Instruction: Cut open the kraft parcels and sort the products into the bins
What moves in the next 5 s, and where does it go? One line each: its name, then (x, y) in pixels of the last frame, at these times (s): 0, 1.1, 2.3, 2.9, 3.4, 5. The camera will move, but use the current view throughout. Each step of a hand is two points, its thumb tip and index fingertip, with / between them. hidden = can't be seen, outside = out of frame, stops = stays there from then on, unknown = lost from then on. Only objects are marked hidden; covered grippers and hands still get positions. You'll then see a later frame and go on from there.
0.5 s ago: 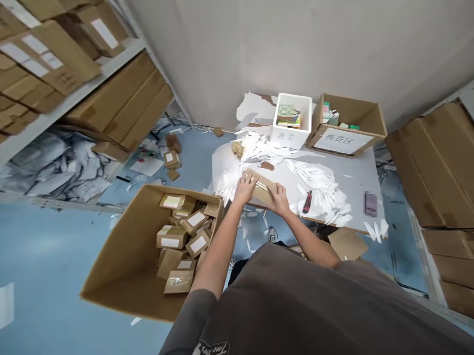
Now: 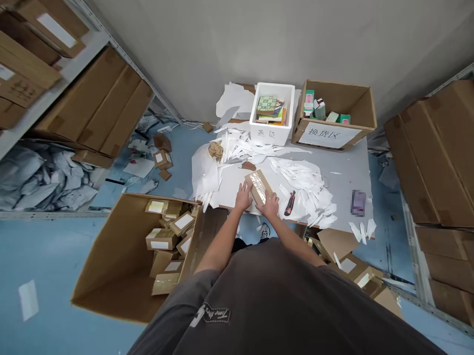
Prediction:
small kraft parcel box: (259, 188) (248, 181) (249, 185) (254, 180) (251, 186) (255, 187)
red and black utility knife: (290, 203) (290, 203) (290, 203) (290, 203) (290, 203) (256, 177)
left hand: (251, 201)/(252, 184) (245, 194)/(246, 177) (244, 180)/(244, 172) (251, 196)/(252, 178) (248, 180)/(245, 176) (259, 200)/(253, 176)
right hand: (257, 205)/(267, 190) (253, 194)/(256, 178) (259, 187)/(264, 175) (258, 199)/(262, 183) (255, 186)/(258, 177) (254, 180)/(258, 179)

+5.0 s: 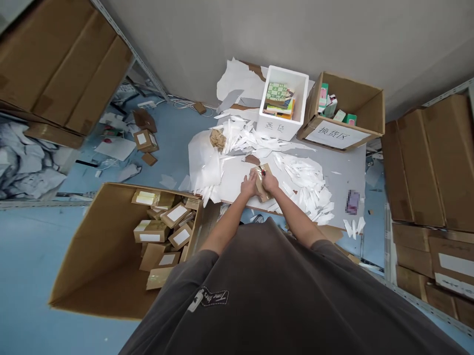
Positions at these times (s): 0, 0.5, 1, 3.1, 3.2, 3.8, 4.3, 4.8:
small kraft parcel box: (261, 183) (262, 181) (264, 183) (264, 196) (264, 197) (266, 196) (267, 195) (259, 191)
red and black utility knife: (262, 173) (262, 174) hidden (293, 207) (294, 207) (288, 202) (292, 202) (275, 189)
left hand: (265, 196)/(258, 171) (264, 197)/(258, 172) (263, 197)/(258, 172) (268, 200)/(271, 184) (267, 202)/(269, 183) (270, 196)/(270, 186) (270, 193)/(267, 184) (258, 191)/(248, 183)
right hand: (261, 176)/(263, 174) (256, 178)/(262, 174) (267, 203)/(270, 199) (287, 207)/(287, 212) (291, 204)/(289, 210) (284, 205)/(285, 201) (283, 200)/(287, 200) (266, 188)/(269, 189)

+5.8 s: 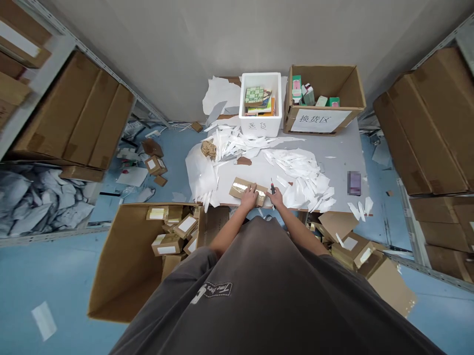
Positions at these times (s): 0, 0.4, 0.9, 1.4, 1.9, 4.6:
small kraft parcel box: (248, 192) (249, 192) (249, 193) (249, 193) (251, 194) (253, 183)
red and black utility knife: (273, 190) (272, 199) (279, 204) (280, 204) (272, 200) hidden
left hand: (256, 207)/(258, 196) (256, 207)/(257, 195) (256, 207)/(258, 195) (255, 198)/(256, 183) (256, 195)/(254, 185) (247, 190)/(248, 191)
right hand: (265, 190)/(271, 191) (270, 200)/(271, 201) (267, 203)/(272, 202) (274, 206)/(278, 209) (271, 204)/(271, 200) unknown

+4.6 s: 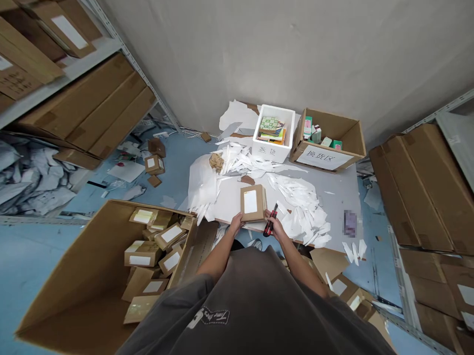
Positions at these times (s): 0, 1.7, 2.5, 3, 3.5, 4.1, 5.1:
small kraft parcel box: (253, 203) (249, 202) (251, 205) (247, 206) (241, 207) stops
red and black utility knife: hidden hidden (269, 223) (266, 216) (265, 207) (262, 229) (263, 226)
left hand: (246, 210)/(246, 210) (247, 215)/(245, 194) (248, 218)/(247, 197) (244, 219)/(250, 209) (241, 220)/(248, 210) (239, 221)/(248, 210) (247, 213)/(249, 200)

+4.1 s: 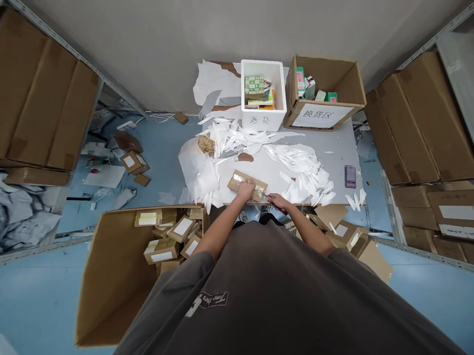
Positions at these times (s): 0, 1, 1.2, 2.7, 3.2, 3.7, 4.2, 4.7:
red and black utility knife: (274, 202) (274, 199) (272, 198) (269, 189) (270, 182) (270, 193) (275, 202) (270, 198)
left hand: (249, 201)/(255, 188) (255, 191)/(254, 177) (255, 191)/(253, 177) (245, 199)/(255, 188) (251, 192)/(254, 184) (251, 197)/(253, 186) (252, 197)/(255, 184) (252, 187)/(251, 177)
right hand: (264, 199)/(270, 202) (270, 199)/(269, 199) (270, 199)/(269, 197) (258, 186)/(266, 185) (259, 183)/(268, 179) (263, 192)/(268, 196) (263, 198)/(270, 200) (266, 196)/(269, 200)

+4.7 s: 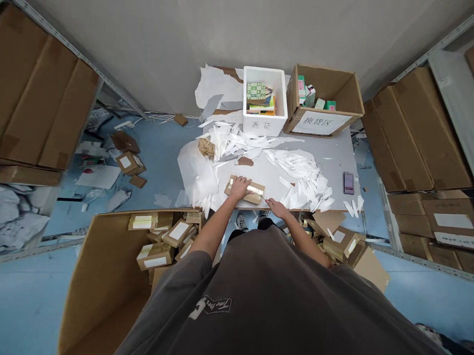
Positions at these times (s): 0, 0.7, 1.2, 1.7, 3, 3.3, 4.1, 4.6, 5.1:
red and black utility knife: (270, 203) (284, 194) stops
left hand: (252, 192)/(251, 181) (253, 191)/(251, 182) (252, 192)/(249, 181) (247, 183)/(242, 178) (246, 213)/(244, 206) (247, 210)/(247, 208) stops
right hand: (266, 201)/(268, 205) (279, 195)/(282, 196) (289, 184)/(289, 189) (252, 186)/(257, 183) (257, 185)/(259, 184) (242, 193)/(238, 190) (236, 186)/(235, 181) (236, 189)/(237, 186) (246, 181)/(242, 175)

